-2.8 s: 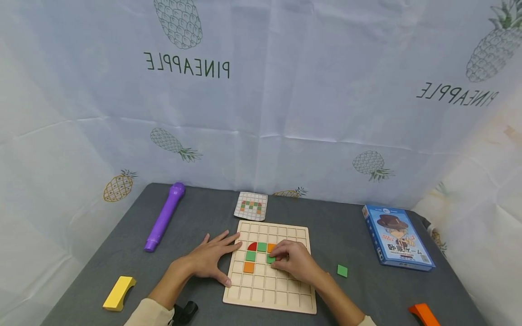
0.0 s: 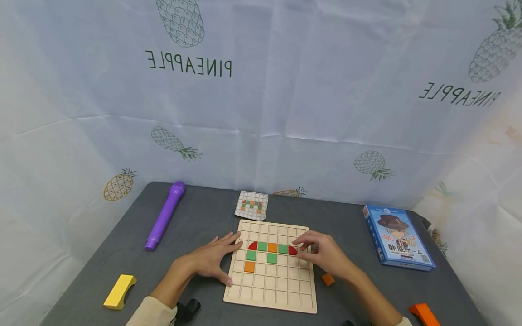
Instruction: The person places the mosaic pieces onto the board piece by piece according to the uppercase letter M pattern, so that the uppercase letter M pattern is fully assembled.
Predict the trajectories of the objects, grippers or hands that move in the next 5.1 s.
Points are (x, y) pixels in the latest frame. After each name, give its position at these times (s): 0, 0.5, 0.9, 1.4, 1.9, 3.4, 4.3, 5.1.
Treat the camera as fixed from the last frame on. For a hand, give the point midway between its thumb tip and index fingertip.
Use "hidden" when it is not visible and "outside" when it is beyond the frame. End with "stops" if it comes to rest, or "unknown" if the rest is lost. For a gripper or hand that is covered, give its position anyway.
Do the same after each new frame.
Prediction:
green square mosaic tile: (343, 271) (343, 271) (343, 271) (343, 271) (343, 271) (334, 259) (304, 256) (293, 260)
right hand: (295, 252) (327, 251) (335, 260) (340, 268) (340, 273) (334, 264) (304, 261) (292, 266)

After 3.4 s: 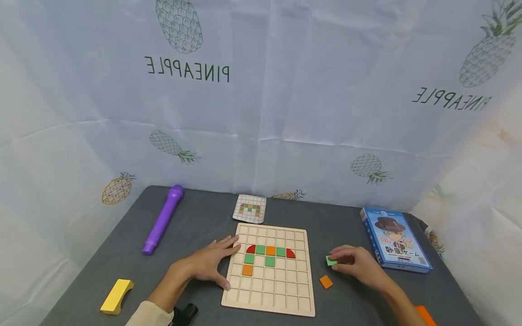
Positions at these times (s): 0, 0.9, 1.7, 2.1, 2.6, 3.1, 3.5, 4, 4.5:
green square mosaic tile: (331, 261) (302, 259) (291, 263) stops
right hand: (332, 266) (301, 264) (290, 269) (289, 271) (289, 271) (288, 271) (289, 271) (289, 271) (302, 260)

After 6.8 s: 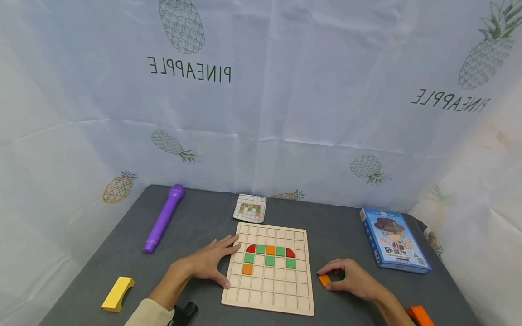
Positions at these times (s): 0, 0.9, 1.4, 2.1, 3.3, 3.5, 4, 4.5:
orange square mosaic tile: (325, 280) (321, 268) (305, 270) (293, 276) stops
right hand: (322, 284) (318, 273) (304, 275) (292, 282) stops

